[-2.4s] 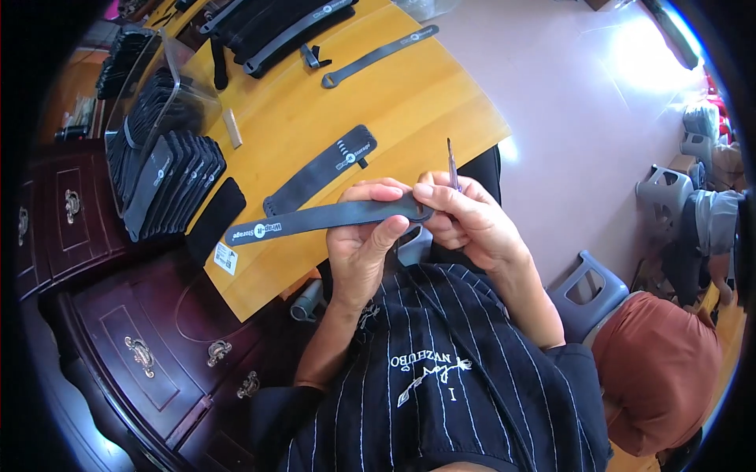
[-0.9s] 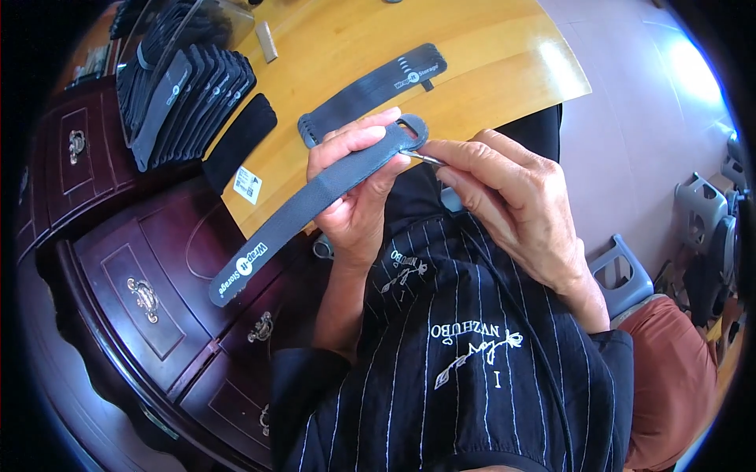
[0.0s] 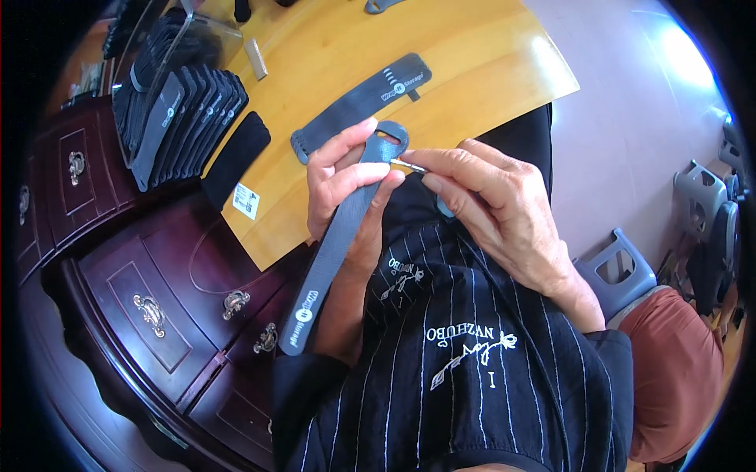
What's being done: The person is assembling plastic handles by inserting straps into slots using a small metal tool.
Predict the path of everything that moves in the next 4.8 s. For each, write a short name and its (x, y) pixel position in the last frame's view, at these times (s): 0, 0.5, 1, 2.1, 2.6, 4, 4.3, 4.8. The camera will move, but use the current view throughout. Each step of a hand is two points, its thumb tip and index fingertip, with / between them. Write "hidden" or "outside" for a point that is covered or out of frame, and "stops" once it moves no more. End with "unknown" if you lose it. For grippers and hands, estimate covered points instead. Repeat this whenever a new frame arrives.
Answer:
small metal screwdriver: (412, 168) (404, 150) (425, 132) hidden hidden (501, 127) (485, 103) hidden
thin stack of gray straps: (339, 236) (396, 238) (415, 229) (319, 175) (309, 156) (367, 100) (397, 93) (355, 139)
gray logo strap: hidden hidden hidden hidden hidden hidden (432, 122) (630, 28)
left hand: (409, 177)/(380, 164) (405, 176)/(397, 163) (428, 167)/(425, 155) (414, 166)/(391, 136) (440, 137)/(418, 111) (407, 155)/(410, 193) (434, 186)/(446, 214) (387, 260)/(401, 261)
right hand: (435, 184)/(421, 159) (426, 170)/(418, 149) (438, 148)/(433, 128) (470, 150)/(441, 109) (464, 160)/(441, 119) (462, 208)/(454, 75) (436, 134)/(433, 111) unknown

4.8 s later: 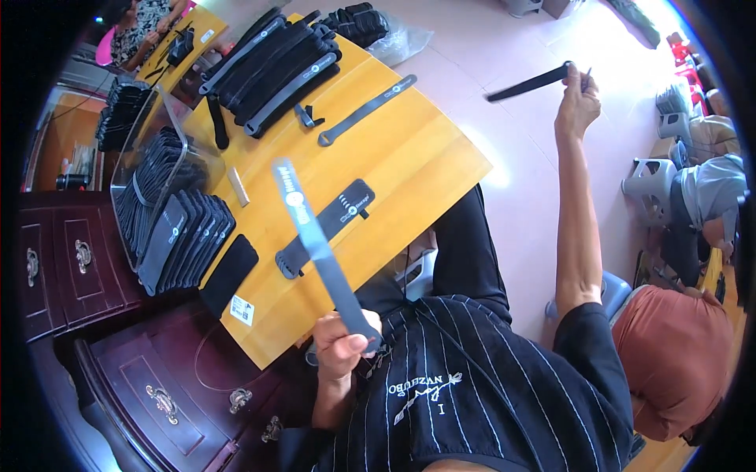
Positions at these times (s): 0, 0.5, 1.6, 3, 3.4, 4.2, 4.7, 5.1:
small metal screwdriver: (587, 78) (414, 132) (362, 190) (375, 264) (374, 260) (373, 244) (366, 255) (375, 256)
thin stack of gray straps: (324, 260) (296, 251) (264, 266) (337, 338) (366, 328) (387, 315) (283, 286) (277, 245)
gray logo strap: (530, 84) (447, 117) (384, 125) stops
left hand: (359, 340)/(370, 341) (340, 313)/(348, 322) (330, 277)/(292, 256) (362, 271)/(357, 264) (358, 275)/(361, 269) (360, 283)/(372, 264) (343, 270)/(338, 261) (367, 255)/(366, 254)
right hand: (570, 65)/(567, 77) (413, 141)/(427, 140) (373, 201)/(381, 185) (396, 267)/(387, 265) (388, 266)/(376, 267) (382, 246)/(378, 255) (383, 262)/(372, 248) (386, 268)/(382, 251)

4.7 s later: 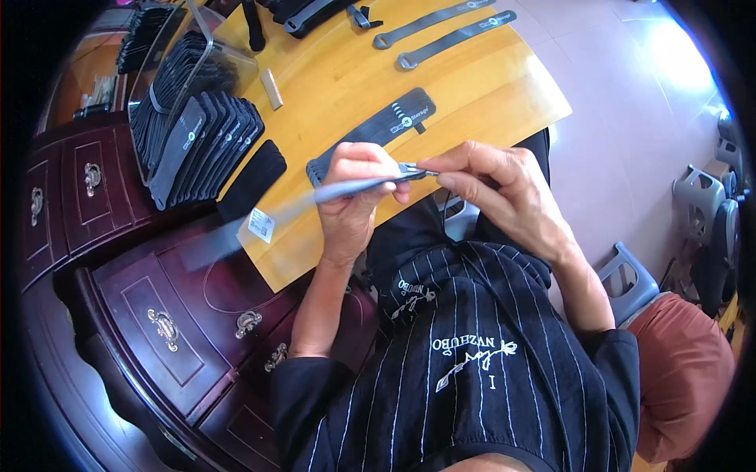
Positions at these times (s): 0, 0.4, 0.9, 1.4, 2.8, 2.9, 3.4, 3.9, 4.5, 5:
small metal screwdriver: (425, 172) (436, 175) (449, 179) (441, 187) (458, 145) (460, 135) (465, 99) (467, 80) (488, 111) (435, 191)
thin stack of gray straps: (313, 198) (312, 147) (332, 130) (317, 165) (392, 154) (468, 209) (383, 166) (345, 160) (325, 159) (308, 193)
gray logo strap: hidden hidden hidden hidden (417, 169) (468, 130) (607, 52) (518, 70) (492, 70) (492, 70)
left hand: (393, 186)/(389, 174) (427, 172)/(424, 172) (434, 180)/(439, 181) (427, 185)/(431, 180) (445, 217)/(440, 243) (472, 269)/(457, 277) (412, 265)/(404, 276) (390, 227)/(386, 239) (352, 185)/(356, 173) (391, 183)/(399, 170)
right hand: (446, 184)/(434, 165) (452, 192)/(449, 170) (465, 183)/(456, 182) (458, 193)/(448, 180) (428, 177)/(419, 151) (480, 91)/(476, 91) (581, 68)/(589, 78) (468, 88)/(483, 89) (468, 119)/(494, 105) (449, 206)/(444, 186)

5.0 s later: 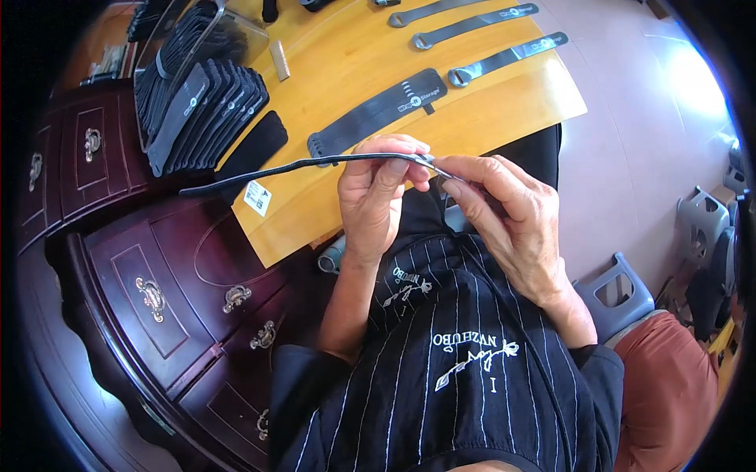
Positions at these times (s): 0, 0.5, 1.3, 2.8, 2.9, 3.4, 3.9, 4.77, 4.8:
small metal screwdriver: (442, 172) (438, 167) (431, 167) (442, 151) (442, 151) hidden hidden (596, 81) (629, 85)
thin stack of gray straps: (307, 163) (325, 178) (385, 248) (363, 242) (329, 223) (310, 140) (315, 135) (530, 228) (543, 252)
gray logo strap: hidden hidden hidden hidden hidden hidden hidden (548, 152) (573, 140)
left hand: (396, 160)/(405, 147) (413, 160)/(417, 145) (409, 173)/(411, 163) (416, 175)/(422, 162) (416, 174)/(416, 164) (442, 149)/(437, 152) (443, 161)/(441, 170) (505, 279)/(478, 279) (514, 306)/(483, 295)
right hand: (455, 189)/(452, 167) (459, 190)/(456, 168) (453, 177)/(450, 168) (449, 160)/(443, 142) (451, 160)/(442, 139) (462, 169)/(457, 147) (469, 158)/(465, 137) (575, 110)/(560, 103) (603, 98)/(587, 90)

